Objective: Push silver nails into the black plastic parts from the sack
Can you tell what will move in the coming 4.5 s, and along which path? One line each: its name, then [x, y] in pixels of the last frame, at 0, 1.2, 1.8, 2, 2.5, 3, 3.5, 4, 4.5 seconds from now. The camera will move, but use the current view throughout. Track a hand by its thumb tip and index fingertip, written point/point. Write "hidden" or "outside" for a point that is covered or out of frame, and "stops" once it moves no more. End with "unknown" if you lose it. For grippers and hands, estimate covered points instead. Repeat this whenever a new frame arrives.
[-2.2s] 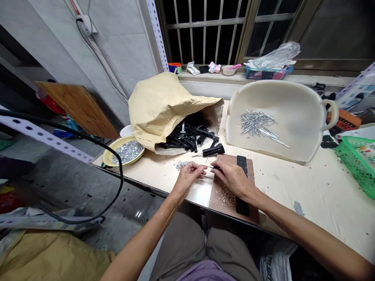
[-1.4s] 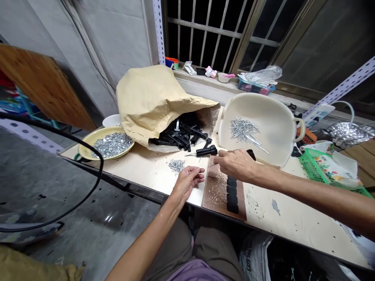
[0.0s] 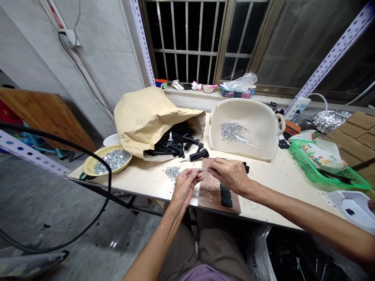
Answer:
black plastic part with silver nail: [230, 169] [235, 178] [238, 179] [239, 180] [243, 180] [243, 182] [244, 185] [247, 182] [246, 184]
left hand: [199, 170]/[199, 170] [208, 173]/[207, 174] [209, 173]/[208, 173] [211, 173]/[210, 174] [214, 173]/[212, 175] [216, 175]/[212, 178] [217, 175]/[215, 175] [218, 177]/[215, 180] [219, 176]/[217, 177]
right hand: [211, 168]/[213, 169] [217, 176]/[218, 176] [220, 175]/[220, 176] [220, 177]/[221, 178] [223, 178]/[223, 180] [225, 179]/[223, 181] [224, 179]/[224, 180] [227, 182]/[225, 182] [227, 180]/[227, 182]

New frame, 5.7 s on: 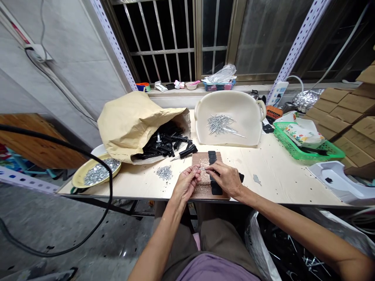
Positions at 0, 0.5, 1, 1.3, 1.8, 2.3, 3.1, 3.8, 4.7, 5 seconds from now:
black plastic part with silver nail: [226, 174] [226, 174] [225, 177] [224, 177] [226, 175] [225, 178] [235, 168] [235, 163] [235, 156] hidden
right hand: [208, 171]/[207, 170] [208, 172]/[206, 171] [208, 172]/[207, 172] [207, 172]/[206, 172] [209, 172]/[208, 175] [207, 173]/[207, 174] [218, 164]/[218, 166] [219, 166]/[218, 170] [221, 157]/[221, 159] unknown

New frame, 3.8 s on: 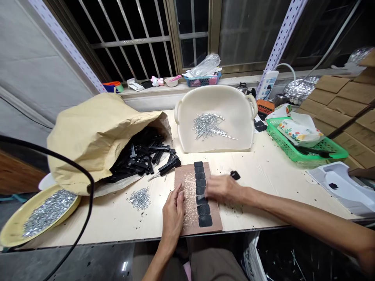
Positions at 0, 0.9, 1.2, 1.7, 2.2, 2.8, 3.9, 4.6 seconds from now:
black plastic part with silver nail: [226, 181] [226, 172] hidden hidden hidden hidden hidden hidden
black plastic part with silver nail: [169, 164] [169, 164] [169, 164] [169, 167] [170, 157] [184, 197] [197, 212] [199, 213]
left hand: [184, 193]/[183, 184] [183, 193]/[184, 184] [183, 195]/[185, 186] [159, 205]/[163, 196] [134, 218]/[139, 213] [135, 218]/[139, 220] [147, 231]/[151, 222] [154, 227]/[158, 217]
right hand: [207, 188]/[207, 191] [208, 175]/[209, 176] unknown

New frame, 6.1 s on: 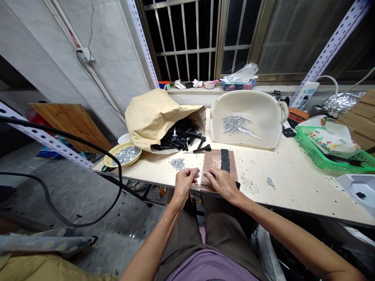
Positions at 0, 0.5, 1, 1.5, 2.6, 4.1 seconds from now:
black plastic part with silver nail: [222, 179] [224, 178] [223, 179] [225, 176] [226, 178] [248, 153]
left hand: [199, 170]/[199, 173] [200, 170]/[200, 175] [202, 168]/[201, 172] [203, 168]/[202, 174] [204, 168]/[203, 174] [218, 157]/[215, 153]
right hand: [206, 174]/[208, 177] [207, 174]/[211, 177] [207, 172]/[211, 178] [210, 173]/[212, 176] [209, 173]/[212, 174] [241, 152]/[238, 152]

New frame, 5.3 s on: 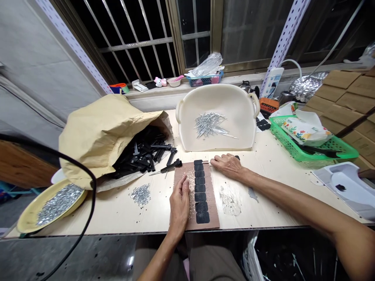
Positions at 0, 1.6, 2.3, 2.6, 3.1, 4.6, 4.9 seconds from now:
black plastic part with silver nail: [172, 166] [172, 166] [167, 169] [156, 184] [165, 194] [179, 203] [182, 203]
left hand: [188, 183]/[187, 176] [187, 192]/[193, 186] [125, 202]/[131, 199] [121, 199]/[125, 199] [127, 204]/[134, 202] [142, 205]/[148, 202] [147, 206]/[153, 202]
right hand: [215, 168]/[214, 169] [186, 189]/[192, 192] [158, 176]/[156, 177] [139, 191]/[140, 187] [144, 203]/[148, 198] [159, 205]/[165, 200] [162, 202]/[169, 205]

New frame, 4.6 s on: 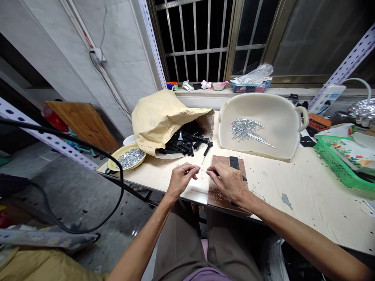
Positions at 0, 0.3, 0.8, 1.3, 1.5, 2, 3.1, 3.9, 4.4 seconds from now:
black plastic part with silver nail: [225, 176] [226, 178] [242, 171] [260, 168] [259, 162] [258, 157] hidden hidden hidden
black plastic part with silver nail: [207, 148] [207, 148] [207, 148] [207, 148] [207, 148] [207, 148] [207, 148] [206, 146] [205, 170]
left hand: [199, 168]/[200, 169] [202, 170]/[202, 171] [213, 168]/[212, 164] [226, 178]/[224, 166] [223, 178]/[222, 164] [219, 179]/[222, 165] [219, 184]/[226, 172] [174, 171]/[176, 172] [177, 168]/[177, 171]
right hand: [211, 172]/[212, 172] [211, 172]/[213, 177] [229, 169]/[228, 169] [243, 170]/[242, 172] [245, 167]/[243, 170] [244, 157]/[243, 158] [279, 185]/[278, 184] [201, 150]/[199, 151] [193, 170]/[189, 168]

